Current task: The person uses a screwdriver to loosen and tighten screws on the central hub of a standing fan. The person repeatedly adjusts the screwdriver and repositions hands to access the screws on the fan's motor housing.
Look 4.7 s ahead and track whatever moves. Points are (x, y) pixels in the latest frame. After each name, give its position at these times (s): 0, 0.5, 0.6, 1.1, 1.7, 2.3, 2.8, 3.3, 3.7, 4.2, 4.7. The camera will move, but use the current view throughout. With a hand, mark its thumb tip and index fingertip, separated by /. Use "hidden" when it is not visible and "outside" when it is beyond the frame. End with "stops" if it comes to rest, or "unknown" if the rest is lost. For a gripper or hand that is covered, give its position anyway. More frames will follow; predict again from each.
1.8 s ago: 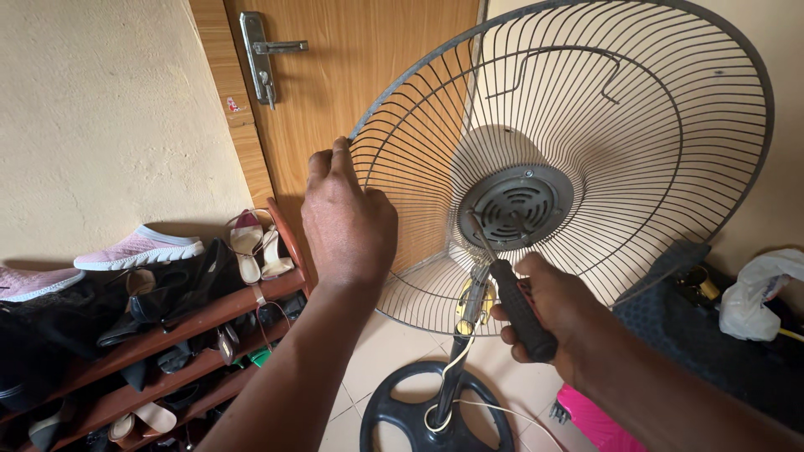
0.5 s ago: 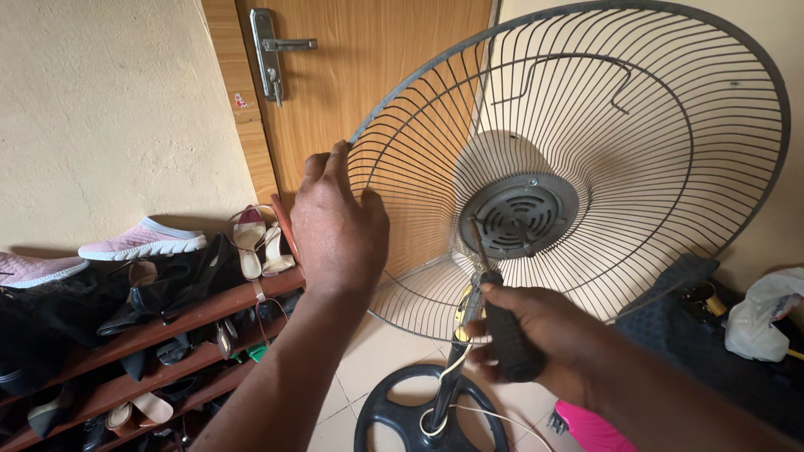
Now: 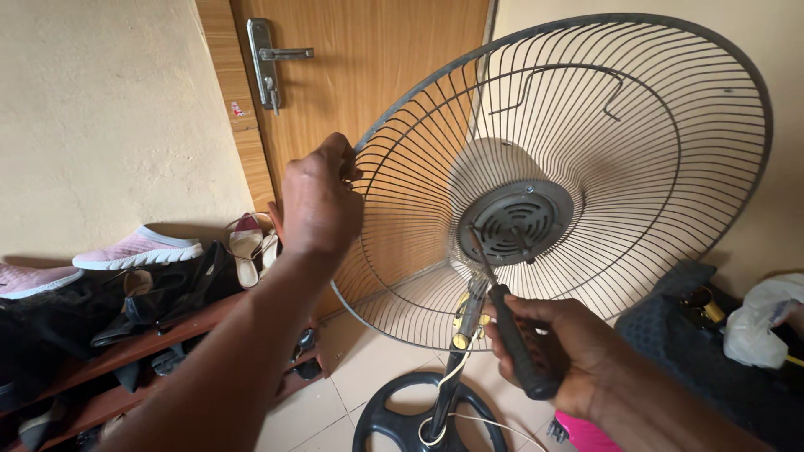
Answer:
black-handled screwdriver: (507, 314) (532, 306) (538, 305) (497, 318) (464, 319) (496, 320) (468, 316) (460, 314) (464, 313) (474, 317) (475, 310)
left hand: (336, 186)/(350, 169) (340, 184)/(354, 169) (332, 190)/(343, 161) (474, 245)/(479, 268) (453, 255)/(470, 259) (488, 256)/(481, 260) (466, 249)/(471, 262) (460, 258)/(459, 261) (459, 256)/(480, 263) (474, 259)/(482, 261) (372, 291)/(356, 309)
right hand: (511, 300)/(495, 317) (519, 329)/(543, 314) (523, 331)/(550, 318) (503, 308)/(496, 329) (479, 325)/(449, 345) (464, 352)/(482, 360) (452, 342)/(448, 356) (473, 339)/(444, 364) (458, 341)/(450, 367) (485, 333)/(455, 352) (468, 348)/(475, 360)

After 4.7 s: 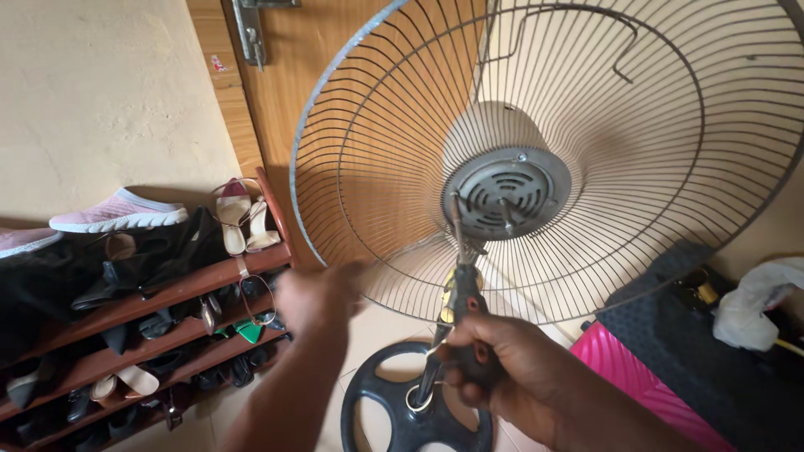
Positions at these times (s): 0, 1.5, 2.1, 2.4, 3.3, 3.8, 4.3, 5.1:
black-handled screwdriver: (467, 294) (505, 293) (494, 297) (489, 293) (483, 294) (469, 283) (483, 286) (513, 297)
left hand: (361, 269)/(344, 287) (460, 280)/(446, 266) (484, 246)/(474, 255) (474, 235)/(480, 243) (475, 234)/(477, 245) (469, 219)/(477, 222) (472, 234)/(486, 235) (384, 231)/(380, 229)
right hand: (458, 333)/(465, 346) (485, 289)/(490, 313) (499, 282)/(486, 303) (501, 238)/(509, 281) (457, 346)/(475, 341) (465, 297)/(444, 326) (473, 339)/(503, 347) (504, 303)/(497, 326)

